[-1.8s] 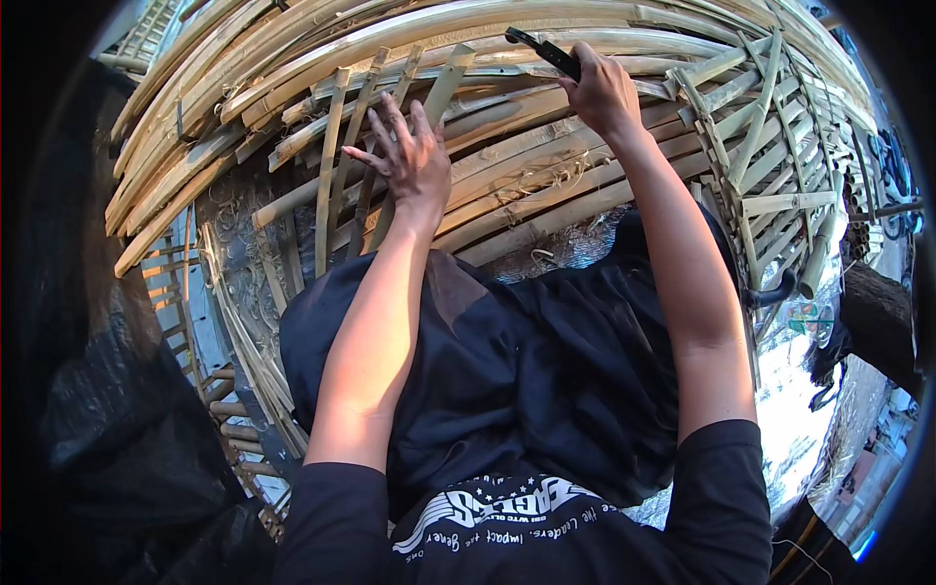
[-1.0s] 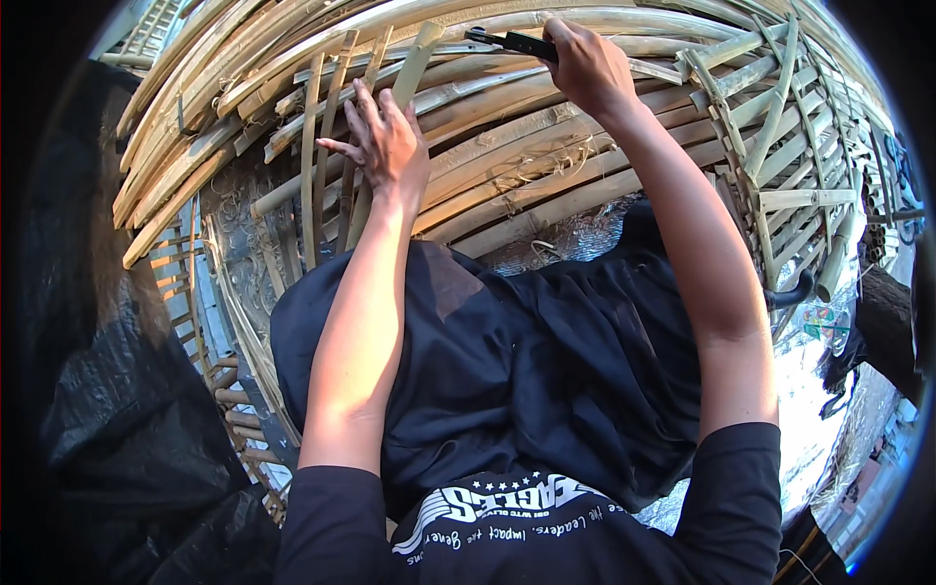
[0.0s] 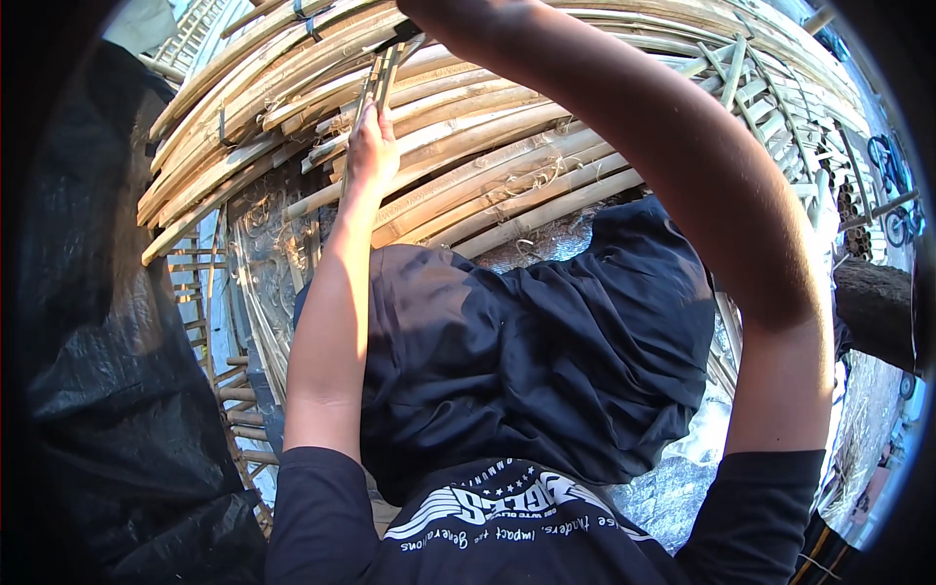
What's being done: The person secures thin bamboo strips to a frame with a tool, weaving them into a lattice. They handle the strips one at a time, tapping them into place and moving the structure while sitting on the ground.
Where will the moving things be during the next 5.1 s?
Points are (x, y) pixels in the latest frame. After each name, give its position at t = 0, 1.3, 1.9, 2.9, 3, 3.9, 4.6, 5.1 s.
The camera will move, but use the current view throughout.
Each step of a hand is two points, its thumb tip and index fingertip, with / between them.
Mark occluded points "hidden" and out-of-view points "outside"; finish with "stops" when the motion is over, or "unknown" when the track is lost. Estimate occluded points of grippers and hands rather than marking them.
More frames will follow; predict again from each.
black multi-tool hammer: (401, 32) hidden (532, 103) (521, 113) (523, 112) (513, 130) (505, 137) (510, 141)
thin bamboo strip: hidden hidden (508, 95) (481, 108) stops
frame of four bamboo slats: (374, 99) (354, 107) (382, 146) stops
left hand: (382, 108)/(374, 100) (377, 114)/(357, 105) (423, 152)/(413, 132) (442, 148)/(410, 115) (444, 147)/(413, 112) (450, 153)/(413, 118) unknown
right hand: (429, 28)/(437, 15) (357, 38)/(359, 18) (565, 103)/(560, 94) (525, 119)/(536, 110) (521, 117)/(538, 109) (523, 142)/(544, 116) (517, 147)/(535, 126) (517, 159)/(536, 131)

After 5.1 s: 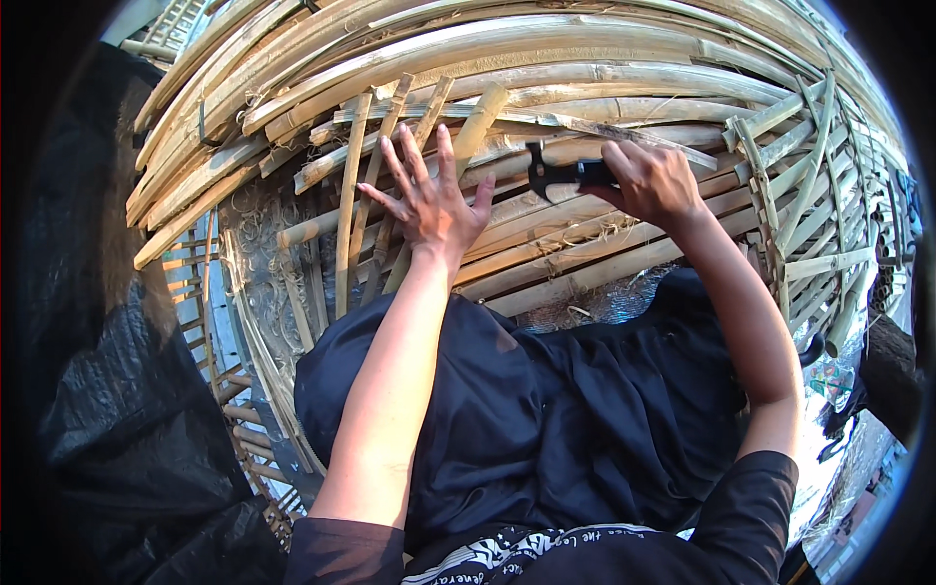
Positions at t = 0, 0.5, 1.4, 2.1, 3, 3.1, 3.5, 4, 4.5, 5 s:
black multi-tool hammer: (573, 173) (551, 192) (551, 159) (576, 118) (565, 188) (575, 151) (574, 133) (573, 181) (568, 180) (582, 176)
right hand: (580, 199)/(608, 163) (564, 200)/(592, 168) (566, 174)/(603, 161) (561, 140)/(583, 124) (583, 201)/(599, 174) (593, 163)/(613, 143) (591, 156)/(611, 129) (589, 192)/(600, 162) (588, 190)/(602, 162) (597, 177)/(614, 154)

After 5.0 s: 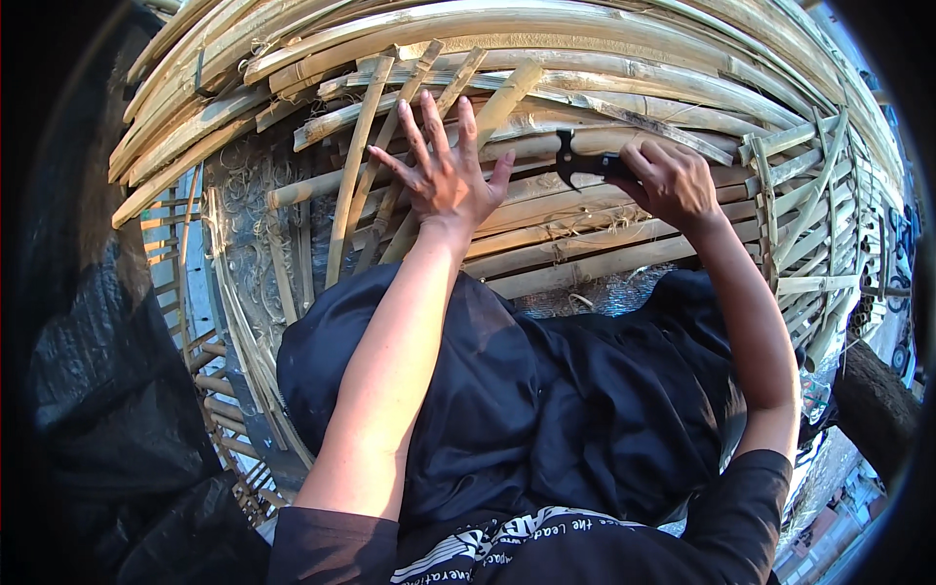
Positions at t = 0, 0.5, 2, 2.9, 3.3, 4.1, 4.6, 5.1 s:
black multi-tool hammer: (597, 165) (591, 138) (586, 141) (589, 140) (592, 140) (591, 150) (590, 135) (588, 143)
right hand: (611, 169)/(632, 149) (605, 158)/(622, 130) (605, 160)/(620, 131) (596, 167)/(620, 146) (600, 168)/(622, 146) (608, 167)/(627, 144) (605, 150)/(625, 130) (604, 161)/(621, 134)

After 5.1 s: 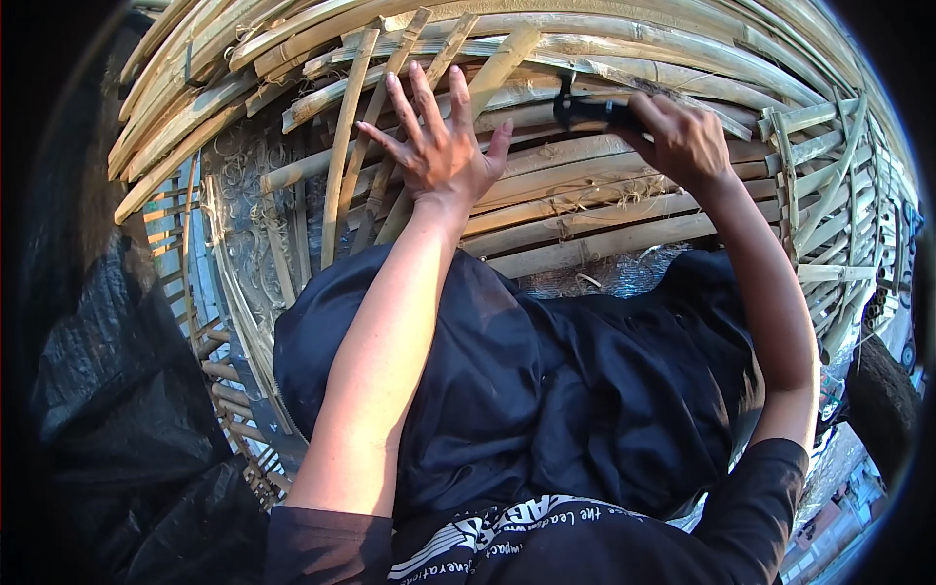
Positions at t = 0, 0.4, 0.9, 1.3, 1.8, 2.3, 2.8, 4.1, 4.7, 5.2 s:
black multi-tool hammer: (597, 113) (590, 119) (591, 124) (590, 131) (591, 179) (594, 143) (627, 105) (612, 99) (622, 107) (615, 103)
right hand: (614, 132)/(632, 103) (610, 136)/(627, 114) (606, 139)/(629, 114) (608, 145)/(629, 119) (608, 190)/(622, 158) (616, 163)/(622, 130) (637, 125)/(644, 91) (631, 128)/(634, 94) stops

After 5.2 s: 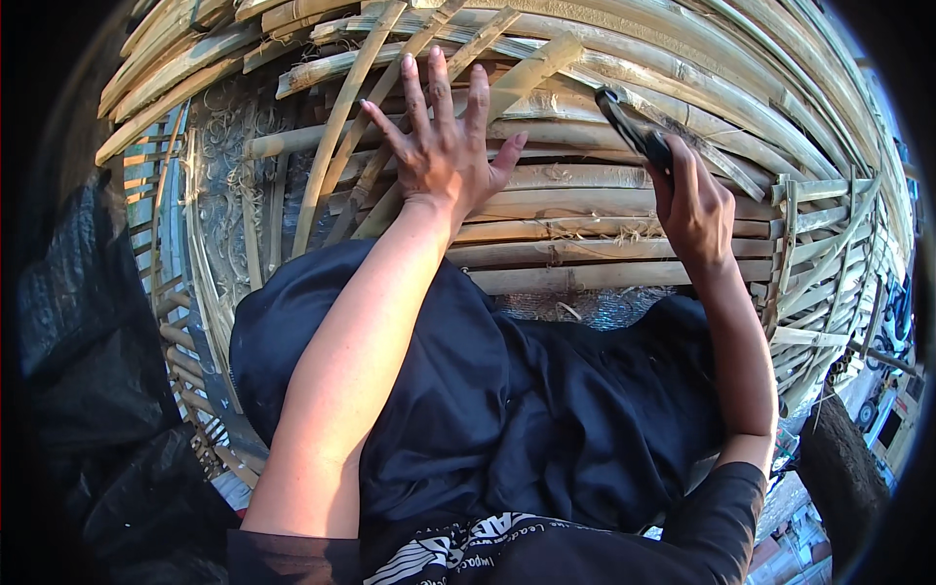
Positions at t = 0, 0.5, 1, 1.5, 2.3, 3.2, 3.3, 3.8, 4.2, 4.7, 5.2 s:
black multi-tool hammer: (639, 136) (635, 133) (644, 166) (629, 165) (644, 143) (642, 122) (644, 144) (637, 137) (638, 130) (677, 215) (648, 129)
right hand: (650, 169)/(666, 138) (645, 162)/(662, 132) (650, 167)/(668, 136) (653, 175)/(658, 147) (659, 166)/(670, 132) (652, 164)/(670, 136) (655, 171)/(674, 145) (658, 166)/(671, 142) (657, 164)/(675, 146) (662, 179)/(682, 168) (670, 171)/(686, 159)

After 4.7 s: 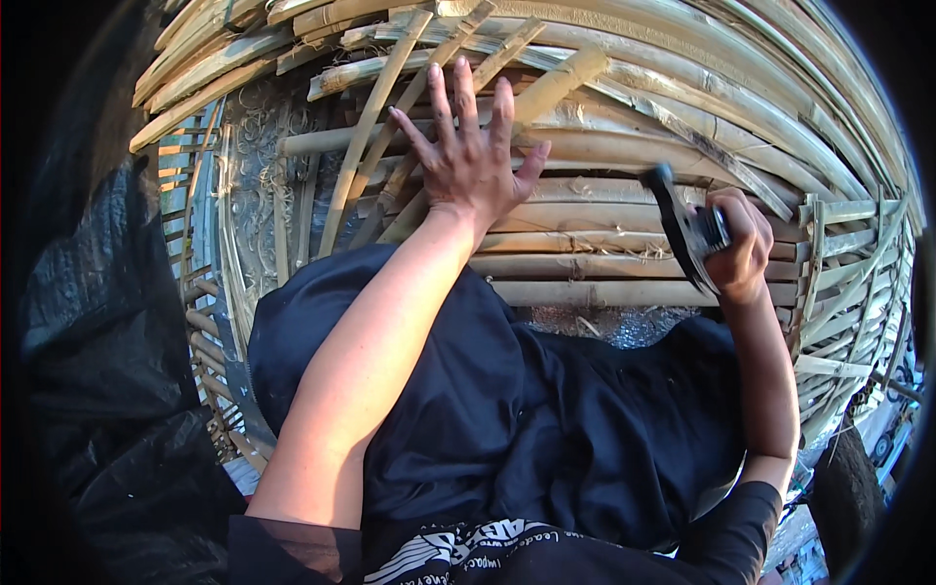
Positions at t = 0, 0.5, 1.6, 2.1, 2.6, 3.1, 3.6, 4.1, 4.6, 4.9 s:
black multi-tool hammer: (693, 230) (665, 140) (671, 154) (681, 262) (669, 158) (693, 204) (668, 142) (691, 222) (677, 210) (700, 197)
right hand: (679, 192)/(698, 181) (688, 184)/(703, 171) (689, 185)/(703, 165) (688, 219)/(713, 205) (687, 187)/(701, 176) (683, 197)/(709, 186) (681, 181)/(700, 170) (680, 203)/(707, 191) (678, 196)/(709, 185) (691, 189)/(712, 181)

